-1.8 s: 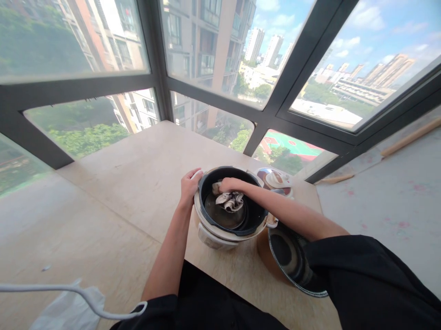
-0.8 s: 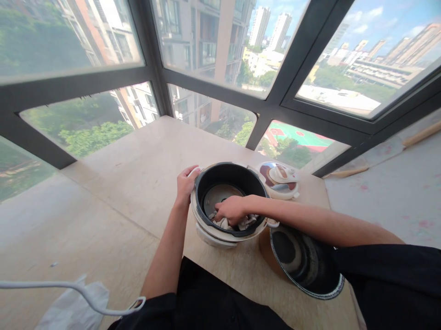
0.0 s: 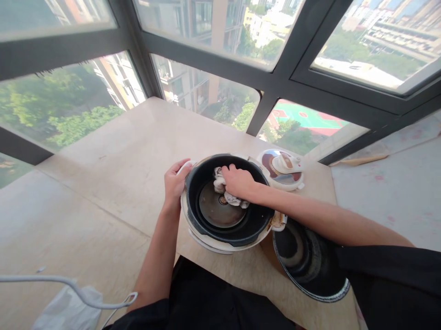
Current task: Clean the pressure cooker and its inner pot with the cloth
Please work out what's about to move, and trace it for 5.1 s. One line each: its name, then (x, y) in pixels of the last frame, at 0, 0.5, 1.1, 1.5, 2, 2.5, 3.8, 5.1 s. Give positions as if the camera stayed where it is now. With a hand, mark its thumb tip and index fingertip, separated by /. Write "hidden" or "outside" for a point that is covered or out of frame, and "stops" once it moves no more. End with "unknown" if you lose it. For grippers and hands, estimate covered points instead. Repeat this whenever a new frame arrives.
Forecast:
beige patterned cloth: (227, 189) (226, 227) (251, 187) (235, 227) (214, 202) (228, 168) (247, 186) (210, 203)
white pressure cooker body: (229, 203) (228, 202) (229, 202) (228, 202) (228, 202) (233, 221) (228, 204) (228, 201)
left hand: (193, 164)/(191, 160) (194, 163)/(191, 160) (194, 163)/(191, 160) (193, 163)/(191, 161) (193, 163)/(192, 161) (245, 191)/(219, 147) (256, 195)/(242, 174) (210, 209)/(218, 210)
right hand: (226, 182)/(224, 174) (231, 222)/(220, 223) (241, 203)/(238, 211) (236, 223)/(228, 229) (208, 194)/(205, 189) (231, 166)/(223, 154) (273, 209)/(272, 205) (276, 204)/(270, 202)

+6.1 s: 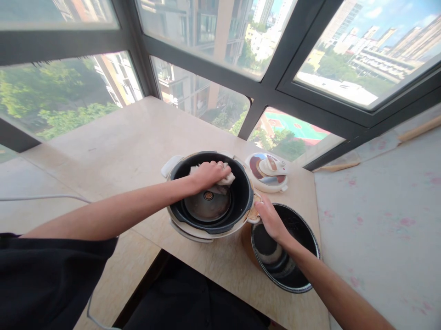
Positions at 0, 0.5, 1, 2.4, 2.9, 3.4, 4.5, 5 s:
beige patterned cloth: (218, 180) (226, 191) (219, 213) (244, 164) (250, 187) (238, 210) hidden (212, 179)
left hand: (219, 173)/(226, 171) (223, 194)/(235, 191) (212, 209)/(225, 214) (231, 163)/(239, 147) (237, 194)/(242, 175) (241, 234)/(241, 208) unknown

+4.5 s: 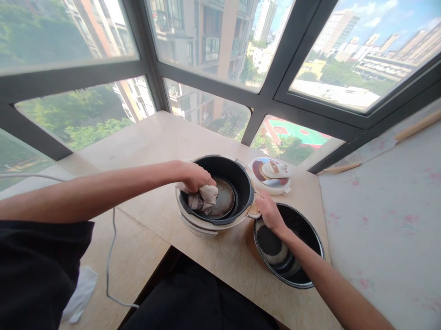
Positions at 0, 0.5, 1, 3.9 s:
beige patterned cloth: hidden (217, 179) (230, 195) (180, 235)

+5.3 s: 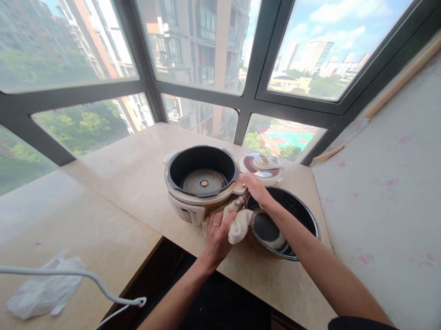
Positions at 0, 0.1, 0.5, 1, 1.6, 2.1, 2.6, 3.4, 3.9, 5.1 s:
beige patterned cloth: (235, 221) (233, 223) (198, 208) (120, 167) (167, 154) (191, 146) (244, 156) (241, 171) (268, 142) (286, 240)
white pressure cooker body: (203, 183) (202, 183) (201, 174) (201, 182) (200, 179) (200, 179) (200, 180) (197, 176) stops
left hand: (233, 222)/(235, 213) (228, 224)/(230, 215) (199, 210)/(182, 204) (137, 168)/(105, 166) (169, 156)/(159, 142) (193, 147)/(199, 137) (241, 160)/(251, 153) (241, 181)/(255, 172) (264, 150)/(275, 123) (290, 250)/(297, 247)
right hand: (239, 174)/(243, 181) (239, 174)/(242, 181) (236, 175)/(238, 181) (236, 173)/(236, 183) (236, 174)/(236, 183) (236, 174)/(235, 179) (237, 172)/(236, 177) (263, 202)/(261, 196) (307, 219)/(299, 213) (311, 240)/(299, 226)

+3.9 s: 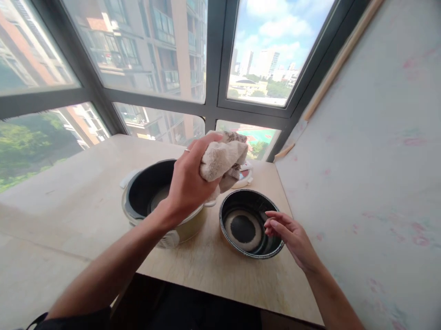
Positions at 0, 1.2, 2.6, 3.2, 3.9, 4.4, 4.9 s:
beige patterned cloth: (223, 160) (260, 242) (256, 252) (247, 255) (239, 235) (262, 248) (257, 250)
black inner pot: (251, 224) (251, 224) (249, 225) (246, 229) (247, 231) (246, 232) (247, 236)
left hand: (221, 168)/(226, 143) (264, 250)/(269, 245) (260, 268)/(264, 253) (254, 276)/(256, 256) (242, 250)/(244, 237) (281, 259)/(275, 248) (280, 254)/(279, 249)
right hand: (272, 220)/(266, 214) (280, 234)/(270, 223) (272, 230)/(272, 226) (272, 226)/(270, 224) (273, 225)/(269, 223) (273, 224)/(273, 228) (275, 221)/(274, 228)

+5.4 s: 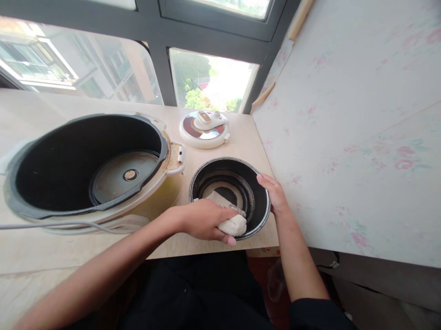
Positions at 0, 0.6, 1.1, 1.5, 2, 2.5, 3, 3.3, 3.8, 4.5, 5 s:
beige patterned cloth: (226, 217) (220, 210) (225, 208) (231, 217) (224, 211) (226, 212) (224, 200) (224, 194) (229, 216) (224, 218) (248, 196)
left hand: (234, 244)/(239, 223) (219, 223)/(228, 202) (229, 219)/(226, 201) (214, 221)/(239, 217) (221, 215)/(219, 214) (243, 229)/(245, 206) (222, 210)/(232, 200) (235, 192)/(234, 186) (232, 224)/(236, 219) (229, 226)/(233, 226) (265, 199)/(260, 188)
right hand: (256, 175)/(251, 174) (257, 177)/(254, 175) (247, 219)/(254, 201) (259, 204)/(253, 186) (260, 189)/(249, 168) (259, 186)/(246, 167) (259, 185)/(246, 167) (259, 185)/(247, 168) (259, 186)/(247, 168) (259, 184)/(246, 170) (250, 177)/(249, 170)

